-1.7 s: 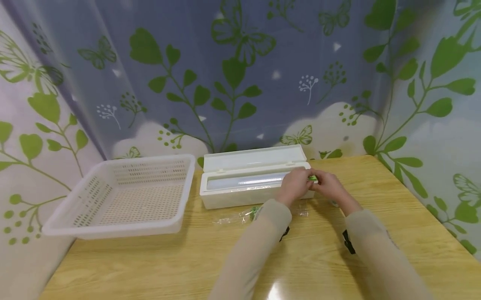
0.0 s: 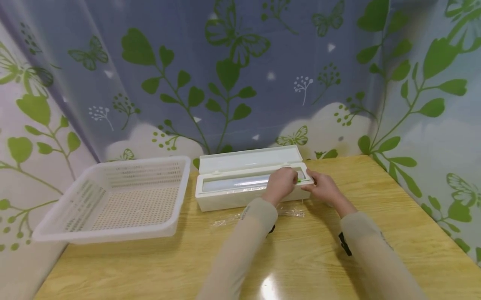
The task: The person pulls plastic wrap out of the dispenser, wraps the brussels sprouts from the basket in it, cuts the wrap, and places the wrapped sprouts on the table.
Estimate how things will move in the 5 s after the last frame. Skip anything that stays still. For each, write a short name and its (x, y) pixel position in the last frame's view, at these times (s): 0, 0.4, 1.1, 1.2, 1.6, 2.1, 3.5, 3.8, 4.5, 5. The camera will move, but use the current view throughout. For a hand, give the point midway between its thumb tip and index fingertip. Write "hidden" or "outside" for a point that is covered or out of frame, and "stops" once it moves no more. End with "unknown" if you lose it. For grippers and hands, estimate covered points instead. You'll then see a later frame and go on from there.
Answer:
green slide cutter tab: (298, 181) (289, 182) (271, 183) (268, 183) (260, 184) (255, 184) (232, 187) (227, 188) (220, 188) (212, 189)
left hand: (288, 182) (279, 182) (265, 184) (263, 184) (258, 185) (254, 185) (232, 186) (226, 187) (220, 187) (212, 187)

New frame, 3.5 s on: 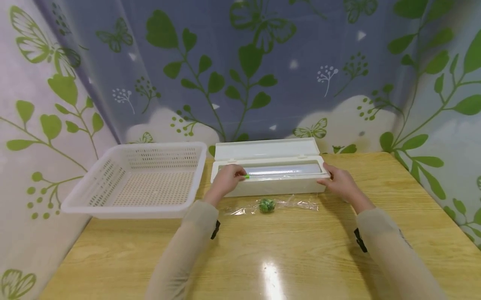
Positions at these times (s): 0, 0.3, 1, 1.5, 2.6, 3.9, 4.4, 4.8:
green slide cutter tab: (247, 177) (242, 177) (235, 177) (227, 178) (223, 176) (219, 177) stops
left hand: (247, 176) (241, 176) (235, 176) (227, 176) (226, 175) (225, 174) (250, 176) (263, 180)
right hand: (317, 170) (316, 170) (317, 169) (317, 169) (316, 169) (316, 170) (314, 177) (312, 186)

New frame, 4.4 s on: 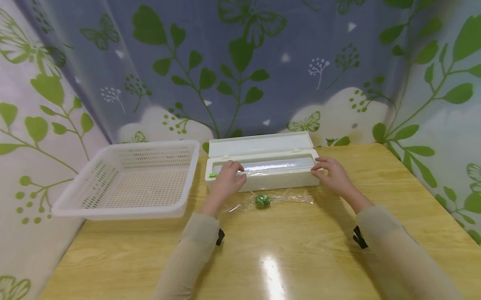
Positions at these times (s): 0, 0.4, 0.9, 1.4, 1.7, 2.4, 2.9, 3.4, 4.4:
left hand: (244, 172) (258, 176) (249, 182) (232, 184) (230, 184) (237, 204) (234, 217) (225, 205) (220, 206)
right hand: (308, 171) (306, 180) (309, 181) (308, 179) (308, 177) (309, 180) (300, 184) (299, 195) (307, 200)

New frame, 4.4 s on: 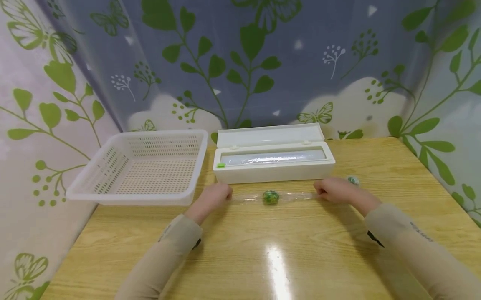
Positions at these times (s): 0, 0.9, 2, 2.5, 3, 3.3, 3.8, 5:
green brussels sprout: (271, 197) (269, 199) (272, 209) (268, 212) (265, 208) (265, 203) (265, 200) (269, 206)
sheet of clear plastic wrap: (275, 197) (261, 199) (273, 214) (268, 215) (262, 208) (262, 200) (264, 198) (274, 204)
left hand: (227, 197) (232, 197) (268, 203) (261, 206) (259, 199) (261, 194) (264, 197) (267, 201)
right hand: (316, 194) (271, 197) (272, 204) (272, 207) (269, 207) (268, 203) (268, 200) (268, 204)

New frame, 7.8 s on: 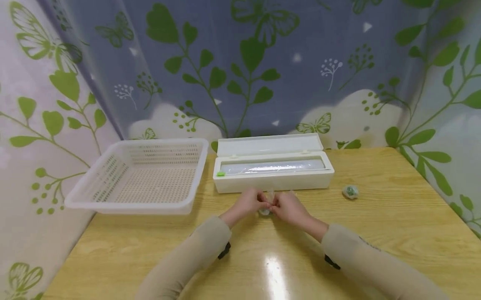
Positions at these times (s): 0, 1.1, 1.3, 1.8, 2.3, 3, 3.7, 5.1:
right hand: (270, 206) (277, 186) (275, 193) (269, 201) (273, 204) (270, 202) (265, 206) (267, 210)

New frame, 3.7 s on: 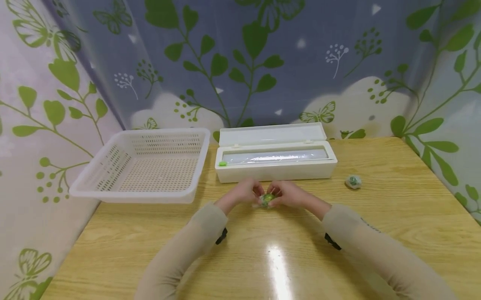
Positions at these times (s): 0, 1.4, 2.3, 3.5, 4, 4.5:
green brussels sprout: (267, 200) (265, 203) (265, 211) (263, 203) stops
sheet of clear plastic wrap: (265, 201) (265, 203) (265, 211) (263, 203) stops
left hand: (261, 197) (266, 201) (264, 206) (259, 201) stops
right hand: (267, 196) (269, 200) (267, 212) (263, 202) stops

